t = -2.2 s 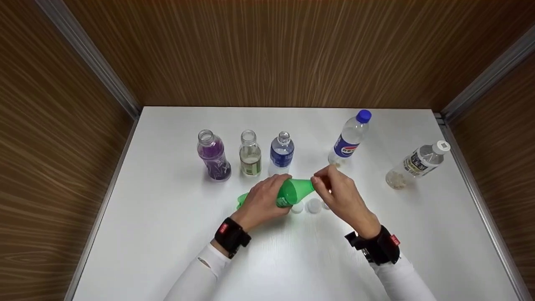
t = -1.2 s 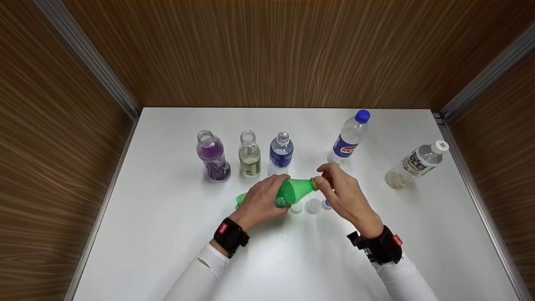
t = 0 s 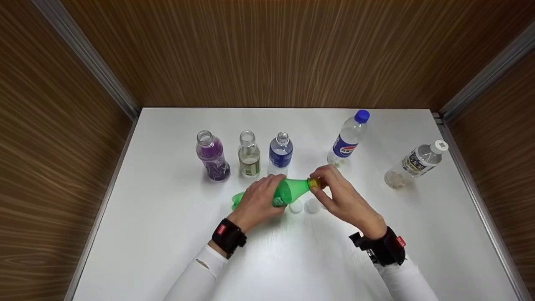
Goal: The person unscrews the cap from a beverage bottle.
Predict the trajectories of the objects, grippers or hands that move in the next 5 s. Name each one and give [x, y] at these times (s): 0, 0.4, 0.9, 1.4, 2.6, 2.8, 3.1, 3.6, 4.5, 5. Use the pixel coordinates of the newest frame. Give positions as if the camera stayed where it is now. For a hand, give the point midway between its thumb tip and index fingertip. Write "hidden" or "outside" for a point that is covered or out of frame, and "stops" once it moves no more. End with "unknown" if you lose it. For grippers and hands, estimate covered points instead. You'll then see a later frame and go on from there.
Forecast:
yellow bottle cap: [313, 183] [316, 188] [314, 186] [314, 185] [326, 186] [332, 188] [340, 193] [342, 199] stops
right hand: [316, 181] [316, 183] [315, 186] [316, 182] [327, 186] [333, 189] [341, 193] [344, 198] [342, 203] [342, 203]

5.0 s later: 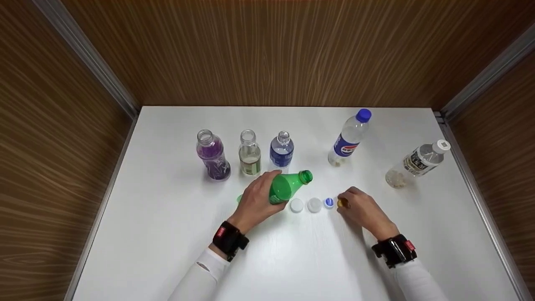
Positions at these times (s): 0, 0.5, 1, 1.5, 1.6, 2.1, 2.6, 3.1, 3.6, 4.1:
green plastic soda bottle: [275, 190] [282, 189] [295, 185] [302, 184] [303, 184] [314, 169] [313, 154] [311, 152] stops
left hand: [288, 184] [293, 184] [306, 182] [314, 178] [313, 178] [300, 179] [288, 185] stops
right hand: [343, 202] [342, 188] [310, 190] [302, 187] [303, 187] [315, 172] [316, 157] [314, 154] [313, 155] [316, 158]

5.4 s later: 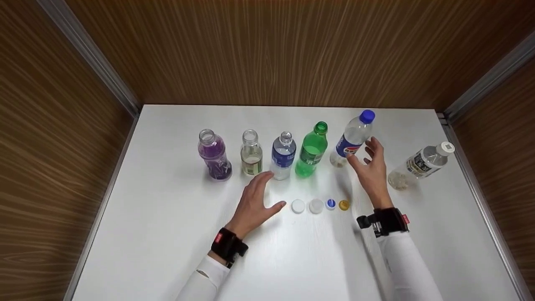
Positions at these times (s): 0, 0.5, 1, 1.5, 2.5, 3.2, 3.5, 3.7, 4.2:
clear Pepsi bottle with blue label: [350, 142] [351, 142] [354, 142] [360, 147] [358, 175] [321, 189] [314, 190] [308, 192] [298, 191]
blue Pepsi bottle cap: [367, 116] [367, 116] [372, 117] [382, 125] [393, 158] [351, 172] [342, 175] [334, 176] [325, 174]
left hand: [283, 186] [285, 187] [284, 188] [285, 187] [301, 191] [316, 192] [315, 188] [314, 185] [307, 189]
right hand: [365, 144] [358, 133] [359, 136] [365, 142] [364, 171] [329, 184] [320, 187] [314, 188] [318, 186]

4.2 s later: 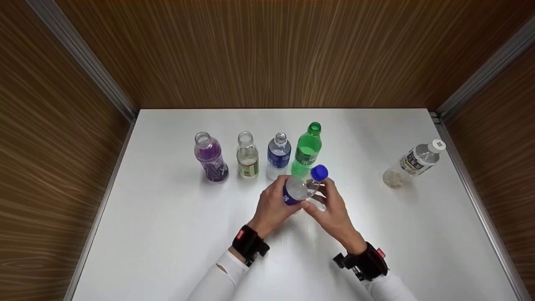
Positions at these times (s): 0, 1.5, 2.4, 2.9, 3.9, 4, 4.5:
clear Pepsi bottle with blue label: [293, 191] [284, 200] [280, 193] stops
blue Pepsi bottle cap: [319, 173] [322, 185] [319, 183] stops
left hand: [302, 189] [295, 200] [288, 190] stops
right hand: [313, 185] [320, 181] [322, 175] stops

